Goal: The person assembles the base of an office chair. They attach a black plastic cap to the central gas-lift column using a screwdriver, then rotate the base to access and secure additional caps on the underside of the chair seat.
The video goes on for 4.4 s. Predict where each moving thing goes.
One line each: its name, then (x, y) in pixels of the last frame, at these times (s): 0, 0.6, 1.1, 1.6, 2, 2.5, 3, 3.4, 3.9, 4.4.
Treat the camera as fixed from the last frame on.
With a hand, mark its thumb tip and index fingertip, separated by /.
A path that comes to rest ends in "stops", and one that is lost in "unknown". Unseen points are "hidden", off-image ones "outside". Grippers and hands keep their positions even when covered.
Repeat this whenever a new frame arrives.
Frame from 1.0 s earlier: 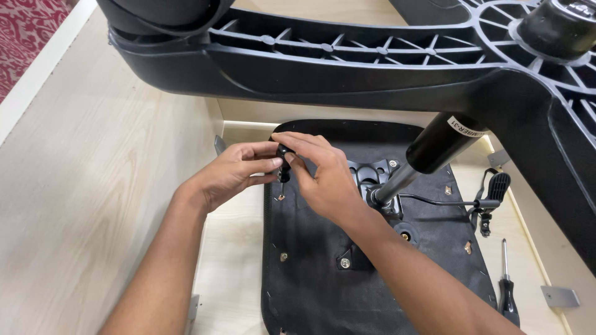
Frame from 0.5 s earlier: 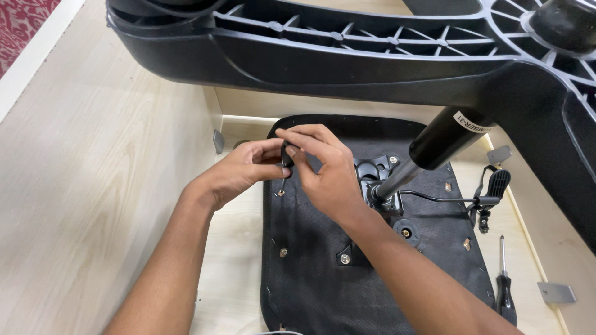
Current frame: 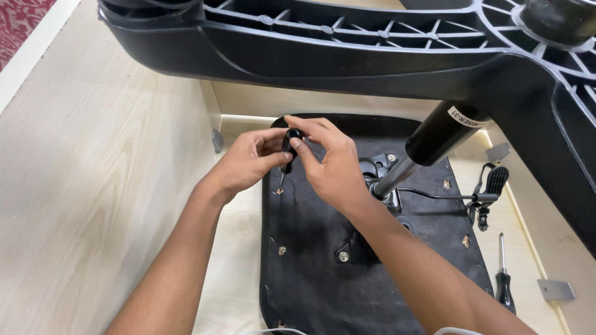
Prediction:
black-handled screwdriver: (287, 161) (287, 163) (282, 163) (279, 161) (281, 157) (281, 156) (302, 156) (304, 162) (293, 156) (287, 155)
left hand: (291, 160)/(292, 137) (296, 163)/(292, 128) (294, 166)/(293, 123) (295, 162)/(267, 100) (305, 149)/(258, 106) (290, 163)/(288, 120) (309, 162)/(303, 128) (314, 168)/(307, 138) (303, 161)/(297, 133) (302, 155)/(287, 135)
right hand: (293, 143)/(286, 122) (296, 146)/(288, 127) (284, 155)/(275, 137) (277, 163)/(268, 136) (276, 156)/(275, 131) (283, 155)/(280, 129) (308, 146)/(307, 116) (314, 150)/(312, 126) (304, 148)/(294, 125) (287, 145)/(283, 121)

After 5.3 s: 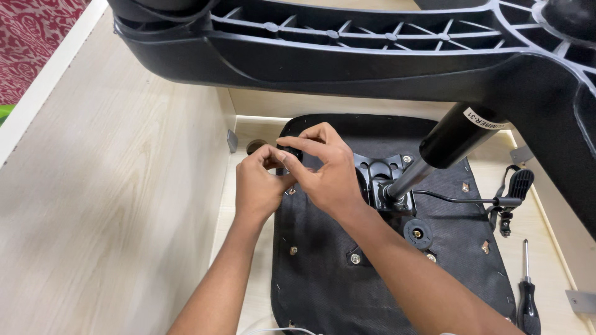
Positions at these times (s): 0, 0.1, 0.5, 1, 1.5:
black-handled screwdriver: (290, 162) (282, 162) (273, 179) (273, 169) (295, 164)
left hand: (297, 167)/(285, 160) (295, 166)/(282, 158) (285, 178)/(286, 163) (291, 169)/(285, 153) (308, 165)/(298, 149)
right hand: (282, 156)/(280, 135) (277, 161)/(272, 137) (266, 174)/(256, 152) (265, 168)/(257, 142) (285, 160)/(285, 139)

